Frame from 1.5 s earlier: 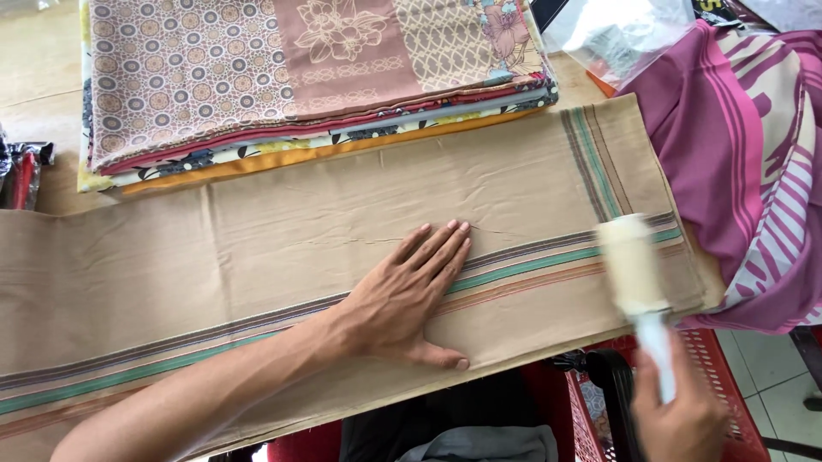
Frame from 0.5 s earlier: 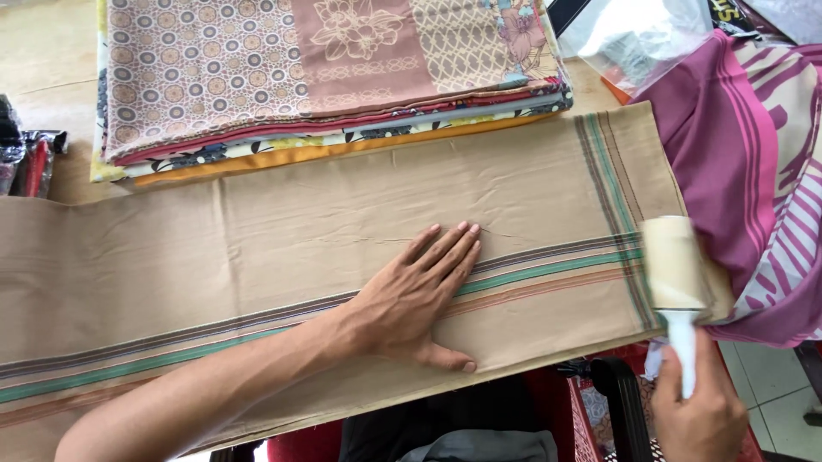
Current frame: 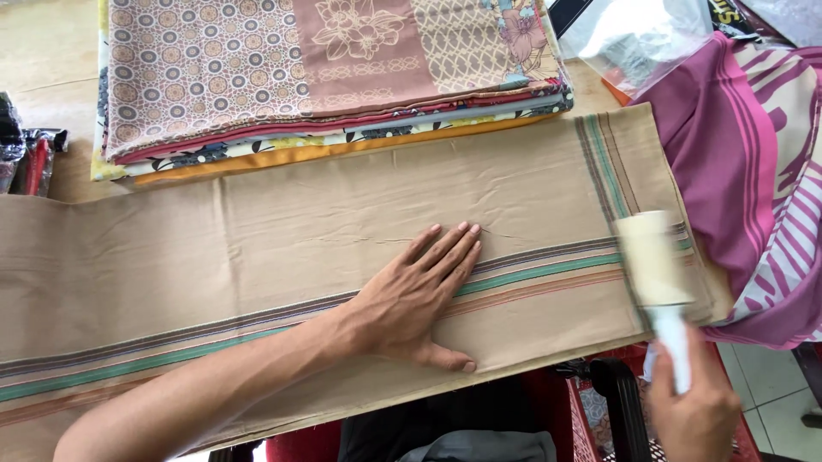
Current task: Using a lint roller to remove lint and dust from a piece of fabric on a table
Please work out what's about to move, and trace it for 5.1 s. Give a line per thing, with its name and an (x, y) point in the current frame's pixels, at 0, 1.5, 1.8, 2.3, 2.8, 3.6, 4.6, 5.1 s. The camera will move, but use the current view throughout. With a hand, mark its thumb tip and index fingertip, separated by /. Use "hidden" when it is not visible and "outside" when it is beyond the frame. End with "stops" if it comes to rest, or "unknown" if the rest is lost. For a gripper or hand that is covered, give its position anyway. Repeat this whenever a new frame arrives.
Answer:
lint roller with white handle: (659, 285) (563, 281) (629, 254) (641, 219) (674, 168) (535, 215) (377, 256) (236, 238)
left hand: (475, 371)/(483, 244) (476, 324)/(469, 223) (476, 315)/(468, 219) (470, 292)/(457, 207) (453, 259)/(427, 188) (280, 239)/(237, 183) (398, 303)/(372, 315) (272, 275)/(251, 291)
right hand: (656, 352)/(682, 324) (598, 344)/(615, 307) (627, 325)/(657, 291) (629, 285)/(657, 260) (658, 219)/(671, 221) (562, 276)/(576, 251) (497, 120)/(524, 142) (497, 121)/(524, 143)

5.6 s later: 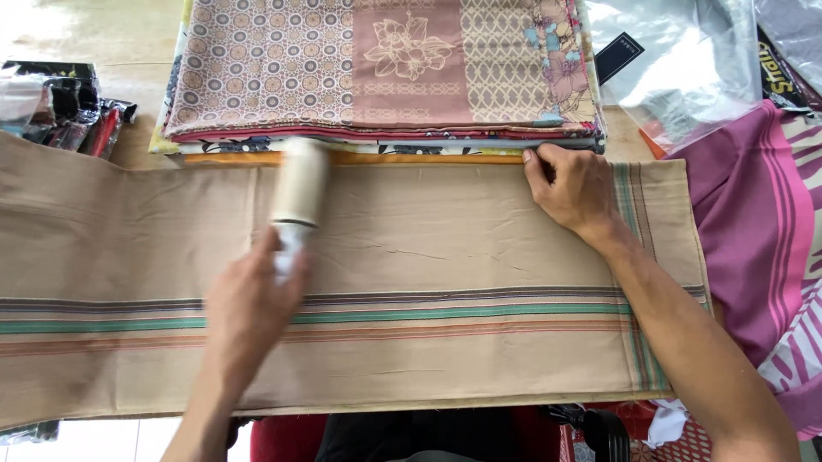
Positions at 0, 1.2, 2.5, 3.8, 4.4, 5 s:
lint roller with white handle: (297, 212) (306, 235) (172, 247) (215, 294) (119, 295) (209, 338)
left hand: (307, 262)/(287, 254) (304, 277)/(280, 283) (174, 284)/(156, 302) (206, 334)/(185, 356) (141, 331)/(123, 356) (202, 388)/(185, 401)

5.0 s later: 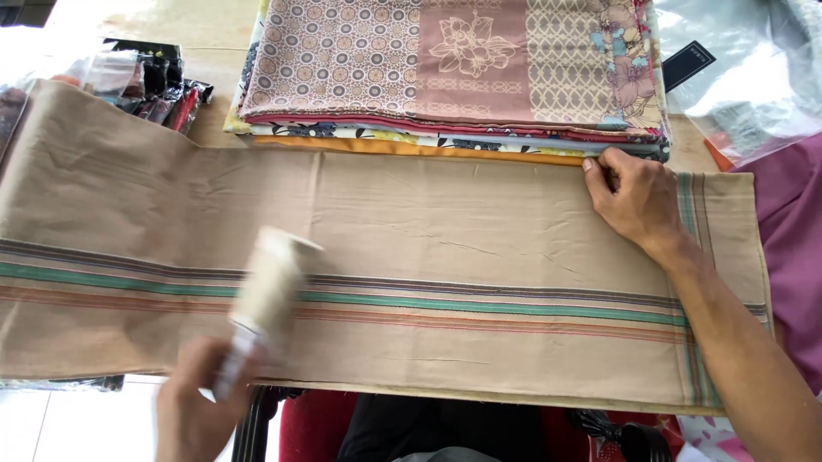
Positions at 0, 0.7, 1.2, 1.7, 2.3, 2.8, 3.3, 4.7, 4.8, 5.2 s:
lint roller with white handle: (262, 311) (250, 330) (201, 318) (205, 315) (245, 344) (206, 328) (200, 328) (216, 334) (258, 347) (257, 343)
left hand: (254, 357)/(237, 367) (251, 371)/(232, 389) (222, 359)/(200, 379) (224, 363)/(200, 378) (230, 382)/(217, 388) (219, 367)/(199, 388) (217, 363)/(202, 390) (234, 370)/(216, 391) (255, 388)/(238, 406) (256, 380)/(239, 389)

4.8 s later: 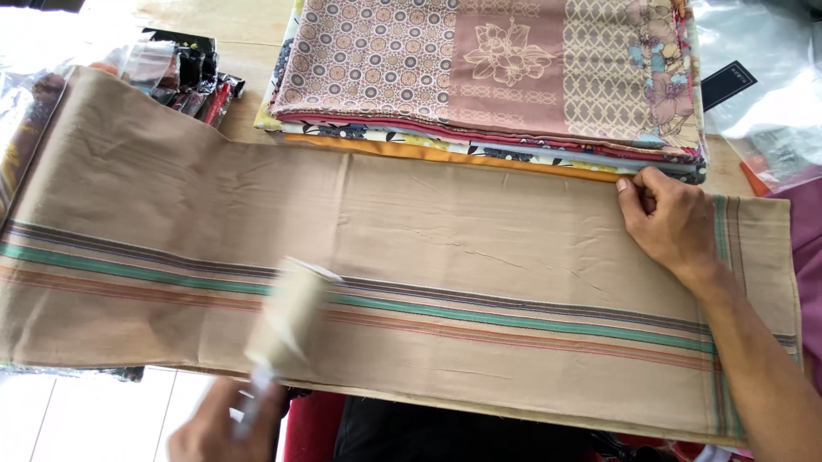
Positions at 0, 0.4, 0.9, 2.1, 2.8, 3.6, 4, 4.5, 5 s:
lint roller with white handle: (277, 346) (276, 342) (320, 354) (251, 258) (289, 256) (346, 239) (336, 226) (356, 241) (336, 231)
left hand: (274, 388)/(256, 405) (274, 380)/(257, 388) (295, 384)/(279, 388) (264, 303)/(241, 315) (282, 293)/(258, 308) (320, 268)/(297, 277) (318, 257)/(299, 269) (330, 268)/(307, 277) (320, 263)/(300, 275)

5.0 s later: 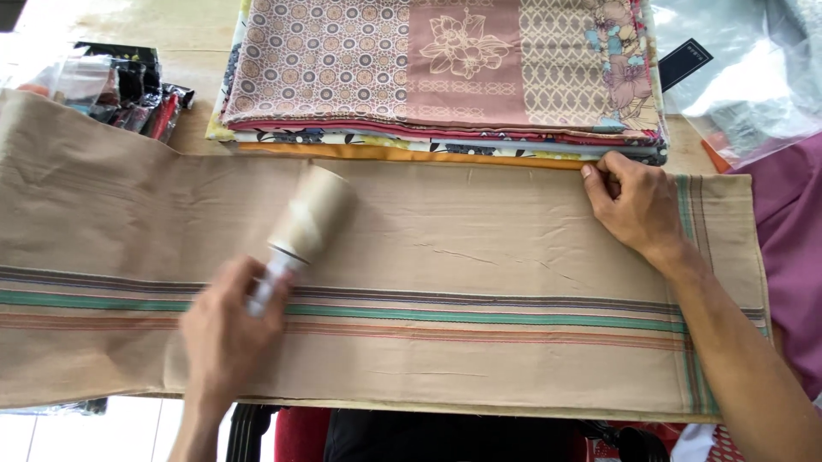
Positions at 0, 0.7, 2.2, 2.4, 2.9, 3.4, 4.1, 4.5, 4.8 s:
lint roller with white handle: (298, 239) (256, 246) (266, 297) (262, 303) (297, 329) (241, 306) (297, 345) (212, 332) (172, 344)
left hand: (283, 273)/(264, 286) (260, 292)/(238, 304) (259, 343)/(240, 352) (259, 349)/(242, 360) (272, 365)/(249, 372) (235, 350)/(214, 359) (269, 383)/(254, 384) (219, 374)/(201, 389) (193, 381)/(173, 399)

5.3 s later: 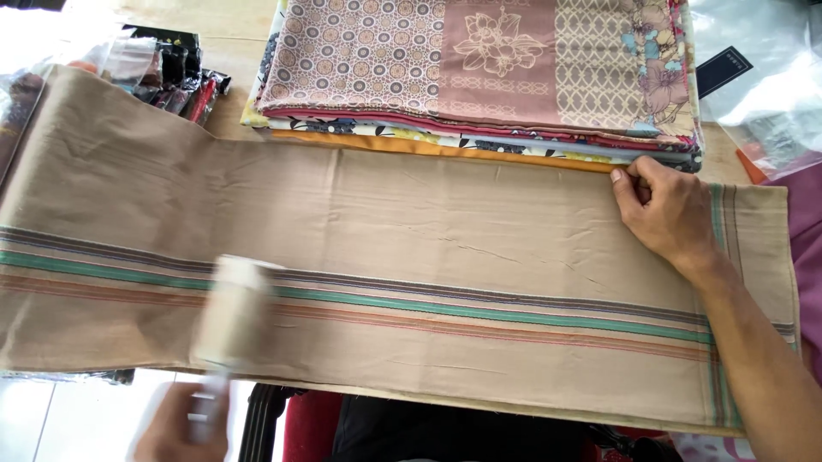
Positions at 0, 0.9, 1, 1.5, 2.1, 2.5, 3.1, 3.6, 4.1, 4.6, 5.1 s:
lint roller with white handle: (226, 346) (304, 372) (272, 358) (278, 358) (215, 343) (367, 366) (273, 342) (203, 304) (236, 321) (201, 317) (179, 326)
left hand: (239, 384)/(226, 394) (279, 400)/(265, 409) (254, 396)/(241, 406) (264, 399)/(249, 415) (232, 387)/(219, 405) (356, 404)/(327, 410) (266, 385)/(248, 387) (212, 341)/(187, 360) (220, 355)/(201, 369) (207, 355)/(192, 370) (189, 364)/(168, 384)

